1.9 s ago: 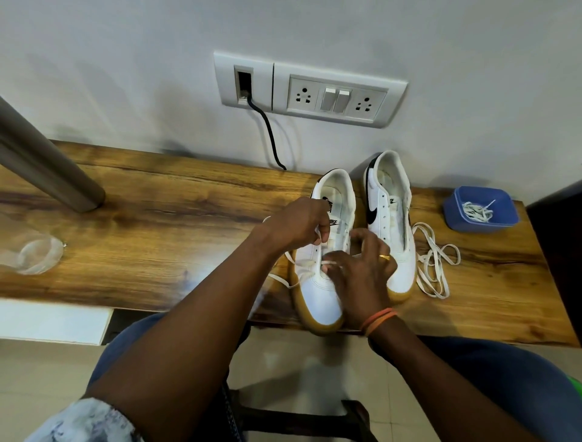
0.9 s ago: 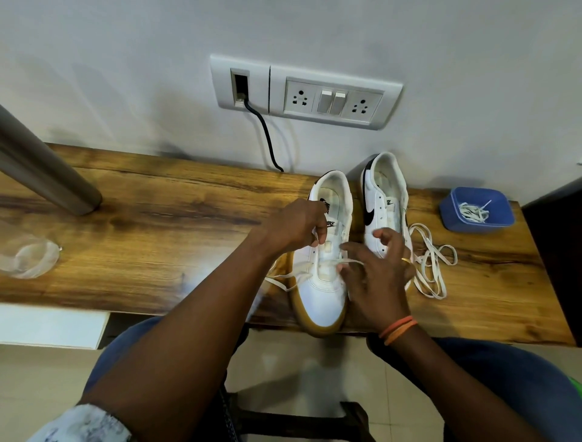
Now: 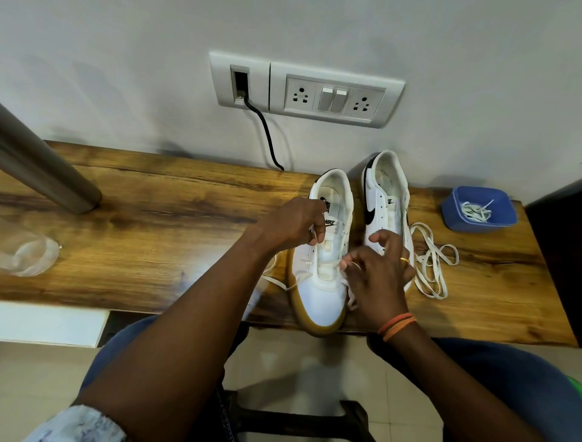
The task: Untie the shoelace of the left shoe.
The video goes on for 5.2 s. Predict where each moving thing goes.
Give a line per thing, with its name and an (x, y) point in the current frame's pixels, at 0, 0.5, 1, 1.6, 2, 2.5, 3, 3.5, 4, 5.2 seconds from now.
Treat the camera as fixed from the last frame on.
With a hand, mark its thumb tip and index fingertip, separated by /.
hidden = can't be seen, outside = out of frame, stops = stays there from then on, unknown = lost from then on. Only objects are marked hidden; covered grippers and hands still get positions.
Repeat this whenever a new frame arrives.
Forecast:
old white shoelace: (315, 262) (317, 262) (318, 263) (354, 285) (351, 293) (340, 281) (339, 280) (336, 282) (335, 282) (314, 265)
left hand: (312, 240)/(319, 238) (314, 241)/(322, 241) (314, 240)/(322, 234) (333, 274)/(335, 255) (335, 266)/(335, 250) (338, 277)/(330, 258) (321, 261)/(319, 260) (318, 271)/(308, 270) (320, 265)/(316, 270) (305, 247)/(298, 242)
right hand: (345, 264)/(346, 266) (336, 266)/(339, 266) (338, 264)/(339, 266) (385, 255)/(386, 244) (338, 246)/(350, 259) (342, 247)/(348, 257) (343, 250)/(350, 258) (346, 249)/(350, 261) (344, 247)/(349, 262) (341, 246)/(348, 264)

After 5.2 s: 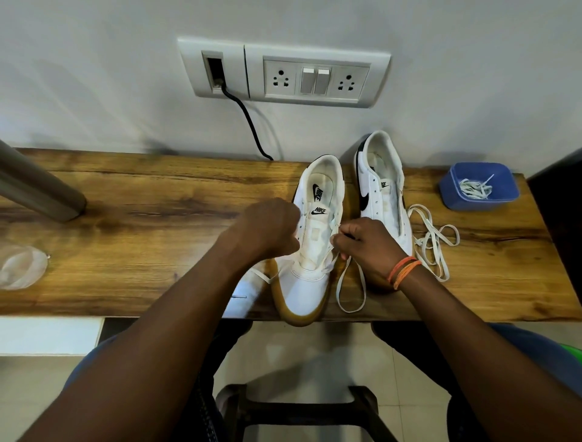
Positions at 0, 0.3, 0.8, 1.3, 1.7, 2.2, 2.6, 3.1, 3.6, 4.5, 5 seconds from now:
old white shoelace: (307, 257) (322, 270) (322, 272) (311, 259) (325, 272) (319, 269) (290, 250) (311, 266) (306, 263) (266, 216) (267, 215)
left hand: (296, 239)/(289, 235) (317, 263)/(310, 253) (318, 251)/(315, 222) (302, 236)/(296, 233) (317, 266)/(318, 260) (321, 255)/(321, 237) (287, 228)/(289, 227) (310, 259)/(311, 260) (313, 251)/(315, 235) (311, 262)/(318, 257) (311, 256)/(311, 258)
right hand: (334, 235)/(343, 253) (331, 235)/(341, 251) (333, 234)/(344, 254) (334, 235)/(346, 255) (333, 235)/(344, 254) (335, 236)/(345, 254) (335, 236)/(346, 255) (335, 238)/(345, 254) (335, 236)/(344, 254) (326, 239)/(340, 243) (326, 282)/(318, 245)

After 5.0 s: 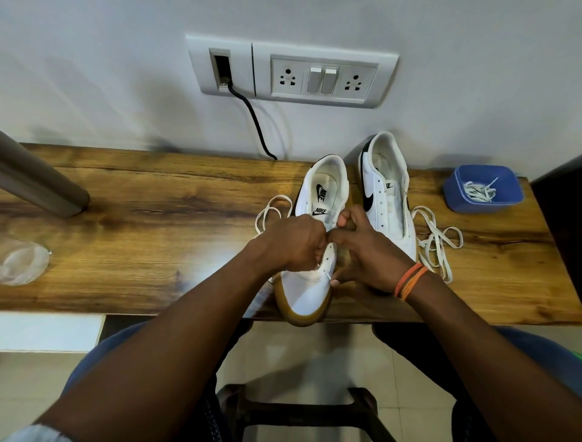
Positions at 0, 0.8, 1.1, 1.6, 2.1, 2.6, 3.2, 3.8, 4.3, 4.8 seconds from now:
old white shoelace: (272, 214) (275, 256) (262, 246) (274, 245) (294, 250) (338, 245) (318, 265) (325, 258) (306, 257) (306, 255)
left hand: (316, 256)/(315, 258) (308, 258)/(297, 252) (267, 229)/(261, 231) (321, 230)/(316, 232) (352, 194)/(361, 199) (317, 251)/(318, 232) (302, 233)/(323, 205) (301, 253)/(312, 241) stops
right hand: (330, 282)/(322, 245) (322, 270)/(319, 259) (327, 275)/(322, 261) (351, 223)/(347, 226) (306, 237)/(305, 240) (390, 229)/(408, 249) (347, 243)/(348, 235) (362, 257)/(361, 257) (320, 263)/(321, 265) (315, 268)/(316, 266)

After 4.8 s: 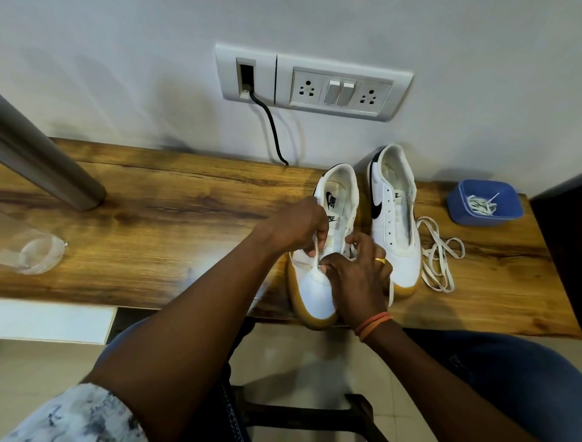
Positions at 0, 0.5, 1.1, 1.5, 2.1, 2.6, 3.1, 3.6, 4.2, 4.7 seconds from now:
old white shoelace: (316, 258) (317, 257) (330, 256) (331, 256) (331, 256) (317, 260) (316, 259) (318, 256) (355, 232) (358, 235)
right hand: (325, 271)/(326, 269) (333, 265)/(329, 250) (356, 252)/(354, 236) (356, 243)/(356, 247) (363, 242)/(360, 244) (334, 262)/(335, 264) (330, 267)/(330, 268) (328, 269)/(329, 262) (336, 258)/(334, 262) (338, 254)/(334, 255)

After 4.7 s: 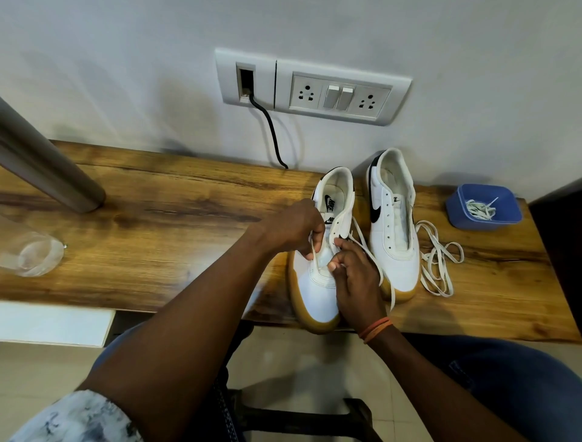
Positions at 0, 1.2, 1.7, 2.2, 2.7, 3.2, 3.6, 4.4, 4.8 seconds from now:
old white shoelace: (356, 239) (351, 239) (379, 259) (392, 261) (368, 230) (385, 224) (392, 227) (379, 240) (383, 245)
old white shoelace: (436, 258) (436, 258) (436, 258) (436, 258) (436, 258) (436, 258) (436, 258) (436, 251) (431, 242)
left hand: (314, 257)/(318, 247) (296, 252)/(308, 244) (386, 316)/(385, 214) (392, 257)/(408, 254) (363, 232)/(374, 231) (398, 228)/(414, 225) (411, 212)/(424, 220) (386, 218)/(389, 236) (391, 224)/(392, 241)
right hand: (337, 258)/(333, 259) (344, 258)/(344, 240) (381, 255)/(386, 244) (407, 256)/(417, 247) (378, 253)/(366, 255) (389, 232)/(398, 239) (389, 235)/(385, 232) (424, 262)/(433, 234) (424, 262)/(430, 243)

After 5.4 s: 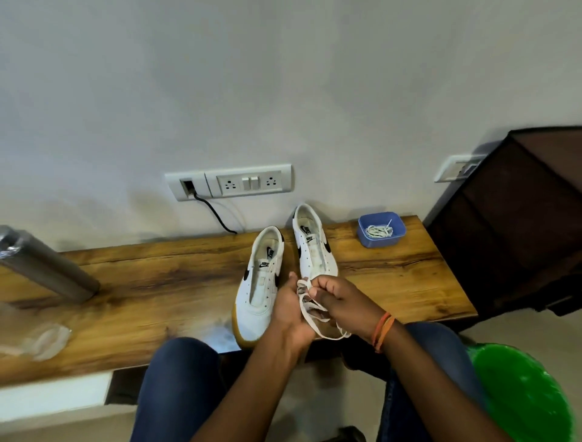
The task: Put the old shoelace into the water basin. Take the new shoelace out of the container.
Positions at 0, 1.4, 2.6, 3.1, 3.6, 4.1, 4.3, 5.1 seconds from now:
old white shoelace: (304, 292) (362, 268) hidden hidden (488, 384) (485, 376) stops
old white shoelace: (320, 314) (368, 252) hidden hidden (492, 385) (487, 378) stops
left hand: (295, 272)/(327, 275) (368, 232)/(406, 247) (529, 265)/(509, 294) (509, 324)/(503, 330) (414, 287)/(416, 292) (380, 291)/(378, 279) (369, 288)/(367, 271) (369, 286)/(368, 274)
right hand: (307, 289)/(313, 303) (396, 244)/(367, 257) (524, 286)/(501, 284) unknown

